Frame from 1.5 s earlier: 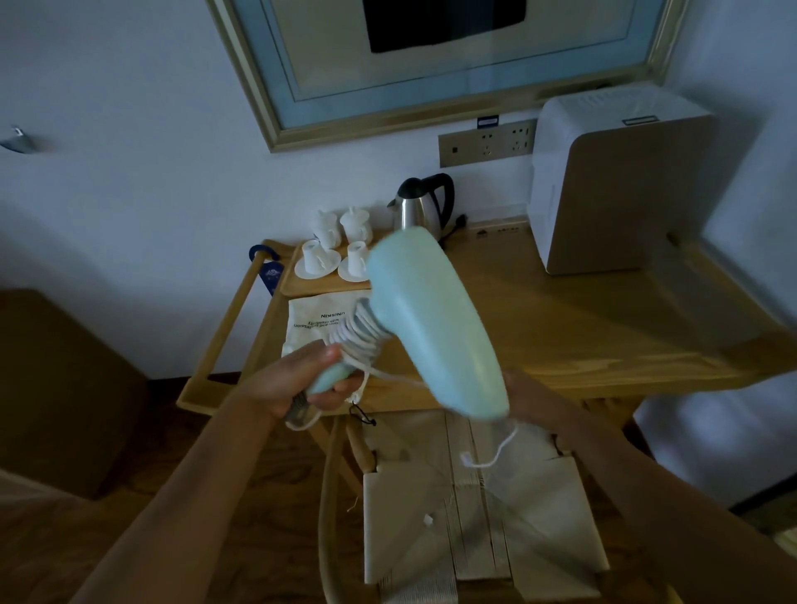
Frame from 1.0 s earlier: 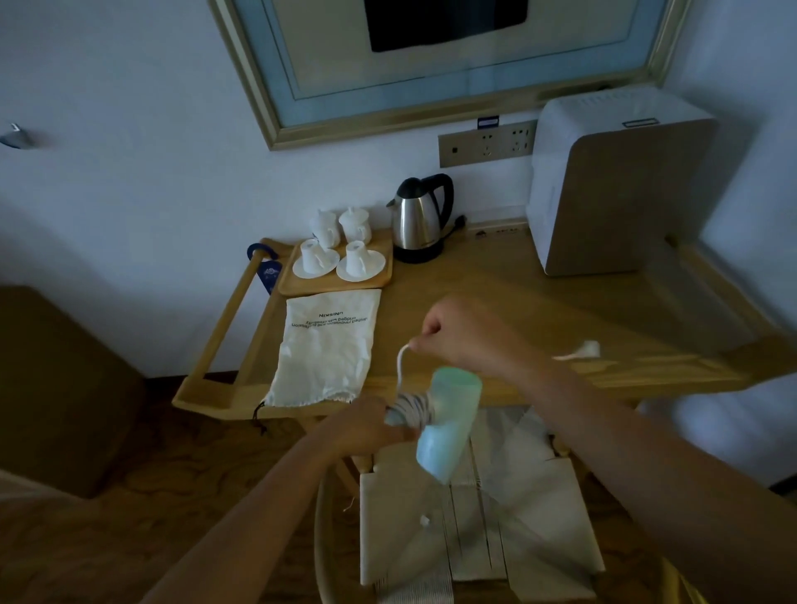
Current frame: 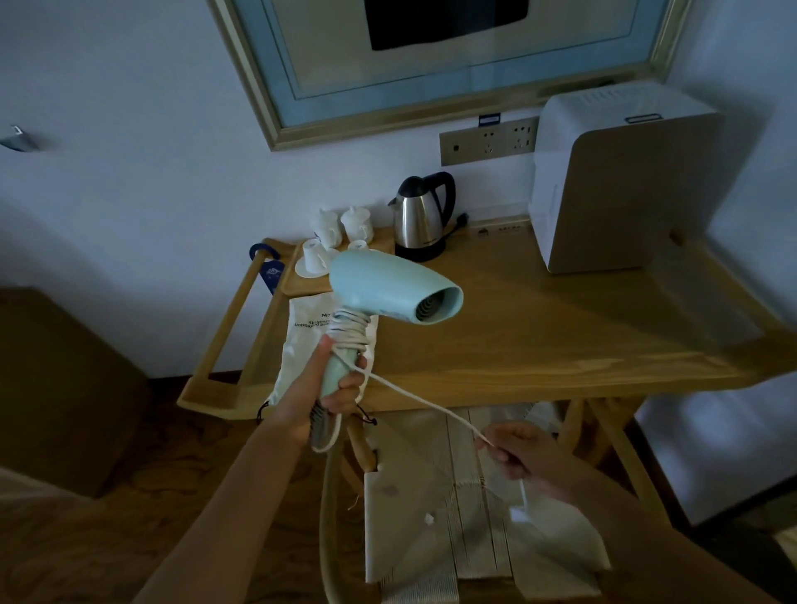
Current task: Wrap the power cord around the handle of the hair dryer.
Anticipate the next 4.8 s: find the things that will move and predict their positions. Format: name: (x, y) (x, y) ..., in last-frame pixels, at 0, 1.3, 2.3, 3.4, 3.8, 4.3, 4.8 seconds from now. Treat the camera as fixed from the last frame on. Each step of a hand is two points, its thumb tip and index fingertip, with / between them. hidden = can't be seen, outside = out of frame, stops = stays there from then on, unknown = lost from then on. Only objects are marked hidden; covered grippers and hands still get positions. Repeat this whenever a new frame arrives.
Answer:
mint green hair dryer: (371, 303) (398, 349) (503, 430) (462, 340) (456, 334) (434, 335) (441, 333)
white power cord: (356, 342) (375, 370) (444, 420) (428, 358) (427, 361) (411, 366) (417, 365)
left hand: (337, 337)/(365, 367) (383, 397)/(367, 410) (432, 463)/(428, 447) (427, 398)/(423, 398) (426, 394)/(429, 403) (383, 373)/(422, 416) (399, 372)/(423, 380)
right hand: (483, 432)/(475, 451) (426, 398)/(427, 408) (460, 361)/(452, 362) (410, 371)/(416, 370) (413, 373)/(451, 385) (420, 349)/(416, 379) (412, 373)/(410, 388)

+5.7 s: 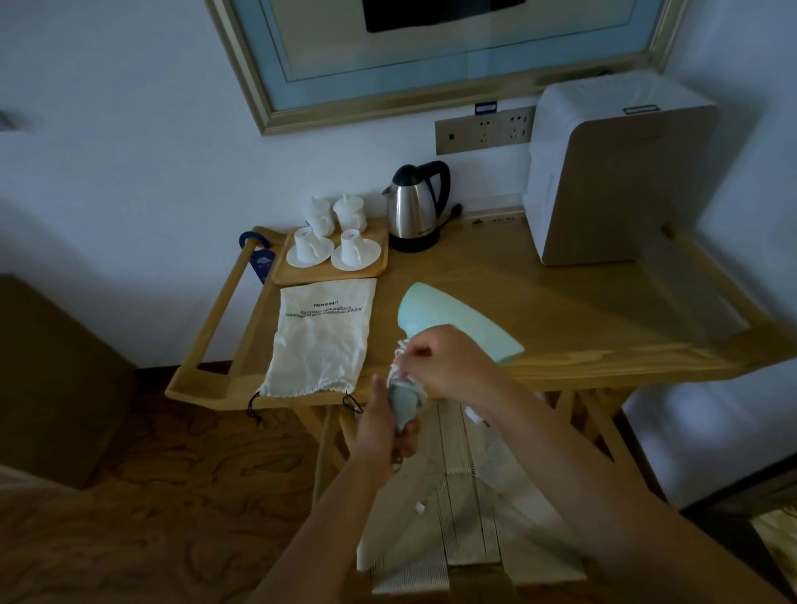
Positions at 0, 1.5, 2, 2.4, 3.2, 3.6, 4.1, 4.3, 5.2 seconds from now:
mint green hair dryer: (436, 321) (407, 357) (414, 359) (399, 354) (414, 350) (418, 356) (410, 361) (399, 355) (378, 353)
white power cord: (401, 369) (409, 412) (418, 404) (420, 406) (425, 399) (427, 402) (420, 410) (419, 408) (410, 407)
left hand: (380, 371)/(419, 408) (406, 389)/(419, 390) (416, 388)/(414, 382) (407, 376)/(399, 376) (419, 372)/(420, 368) (421, 380)/(434, 384) (416, 381)/(428, 385) (410, 372)/(423, 378) (394, 369)/(405, 379)
right hand: (398, 360)/(402, 375) (445, 404)/(442, 401) (451, 430)/(447, 417) (431, 452)/(440, 390) (451, 442)/(427, 405) (456, 438)/(426, 427) (445, 449)/(447, 420) (444, 450)/(458, 432) (517, 411)/(512, 404)

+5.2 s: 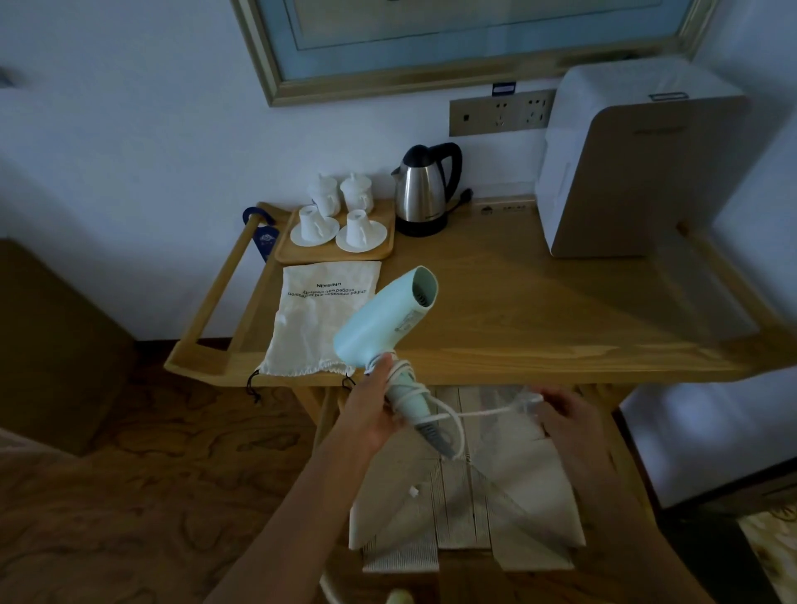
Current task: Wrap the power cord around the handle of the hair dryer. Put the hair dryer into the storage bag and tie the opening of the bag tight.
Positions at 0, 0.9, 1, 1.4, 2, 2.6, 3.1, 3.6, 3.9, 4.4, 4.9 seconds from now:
mint green hair dryer: (381, 336) (434, 327) (435, 324) (423, 314) (440, 308) (453, 310) (499, 322) (501, 358) (482, 381) (436, 384) (454, 354)
white power cord: (411, 392) (418, 363) (418, 361) (416, 358) (426, 334) (438, 320) (487, 331) (498, 377) (483, 405) (446, 400) (456, 352)
white drawstring storage bag: (315, 318) (315, 318) (315, 318) (315, 318) (315, 318) (330, 311) (425, 306) (445, 306) (443, 307) (445, 303) (451, 306)
left hand: (397, 353)/(408, 364) (429, 357)/(427, 340) (427, 354)/(425, 336) (416, 343)/(422, 328) (395, 349)/(405, 341) (358, 373)/(359, 347) (466, 373)/(468, 345) (423, 374)/(426, 360) (420, 360)/(421, 364) (425, 341)/(432, 336) (413, 357)/(408, 324)
right hand: (520, 402)/(515, 394) (412, 403)/(420, 344) (408, 417)/(414, 343) (406, 398)/(421, 331) (424, 371)/(429, 331) (435, 350)/(439, 327) (487, 360)/(483, 343) (505, 408)/(497, 383) (488, 433)/(482, 401) (458, 415)/(441, 395) (468, 371)/(457, 358)

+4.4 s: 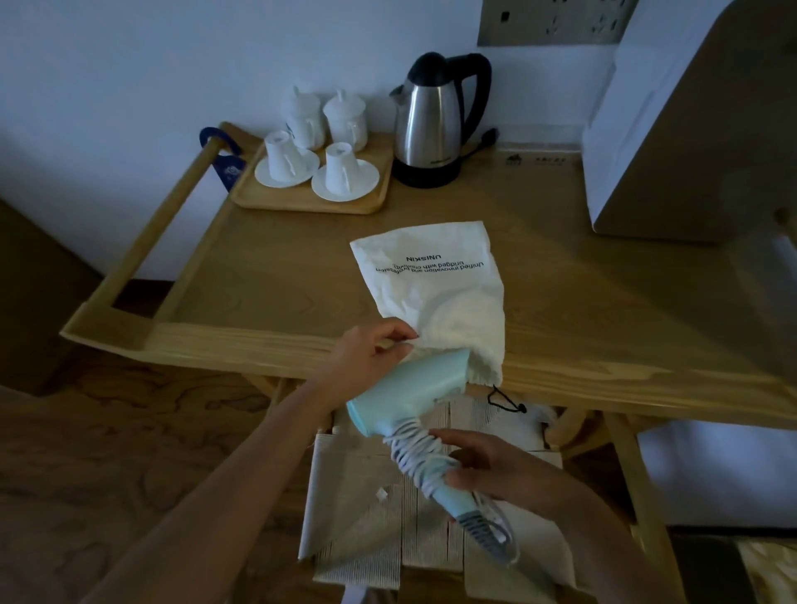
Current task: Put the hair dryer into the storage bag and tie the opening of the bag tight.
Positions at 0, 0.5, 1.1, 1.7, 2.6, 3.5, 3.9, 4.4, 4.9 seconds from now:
mint green hair dryer: (411, 413) (442, 374) (429, 365) hidden hidden hidden hidden hidden hidden
white power cord: (420, 455) (444, 383) (425, 399) (451, 396) (451, 396) (506, 356) (506, 347) (429, 379) hidden
white drawstring storage bag: (438, 296) (447, 298) (462, 293) (467, 293) (480, 292) (475, 283) (475, 284) (482, 295) (485, 315)
left hand: (405, 344)/(416, 339) (388, 361)/(385, 313) (391, 363)/(410, 345) (420, 412)/(443, 349) (427, 377)/(421, 371) (411, 363)/(421, 358) (417, 370)/(426, 362) (418, 373)/(420, 364) (390, 395)/(402, 391)
right hand: (436, 469)/(417, 429) (459, 407)/(447, 378) (434, 341)/(436, 342) (512, 371)/(536, 350) (518, 392)/(535, 393) (501, 367)/(521, 354) (504, 354)/(518, 343) (518, 366)/(532, 374) (549, 412)/(546, 415)

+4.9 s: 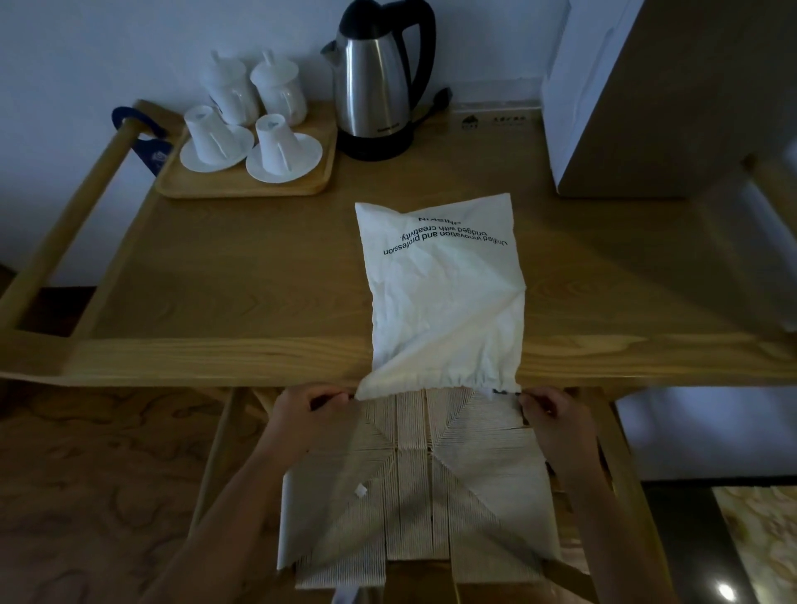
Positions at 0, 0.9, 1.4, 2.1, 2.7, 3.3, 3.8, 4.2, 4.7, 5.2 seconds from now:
white drawstring storage bag: (442, 299) (444, 303) (443, 301) (448, 299) (449, 300) (450, 300) (454, 310) (454, 312) (449, 316) (450, 297)
left hand: (348, 397)/(359, 392) (456, 422)/(452, 389) (462, 397)/(449, 378) (384, 389)/(365, 363) (375, 387)/(388, 395) (330, 384)/(339, 393) (318, 411)/(331, 413) (370, 302)/(386, 300) (436, 227)/(443, 225) (350, 313)/(349, 285)
right hand: (521, 396)/(518, 400) (464, 405)/(474, 385) (486, 390)/(485, 391) (479, 397)/(485, 399) (495, 401)/(486, 407) (555, 396)/(548, 404) (558, 402)/(547, 416) (544, 282)/(518, 286) (466, 200)/(448, 215) (411, 304)/(473, 278)

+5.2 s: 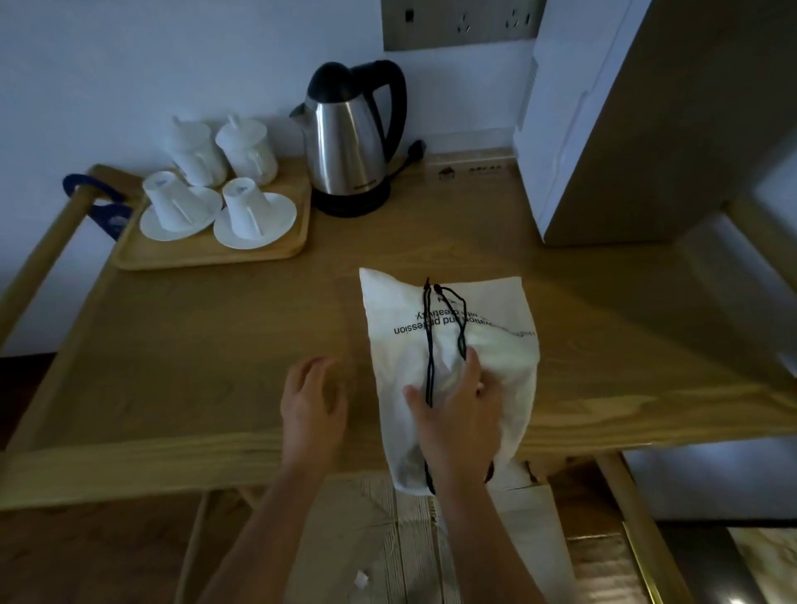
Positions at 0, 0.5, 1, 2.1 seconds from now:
white drawstring storage bag: (448, 374) (466, 364) (511, 355) (691, 324)
left hand: (337, 394)/(335, 362) (362, 406)/(355, 368) (415, 388)/(395, 349) (416, 387)/(394, 347)
right hand: (406, 386)/(470, 350) (429, 395)/(458, 351) (489, 403)/(515, 353) (651, 340)/(690, 314)

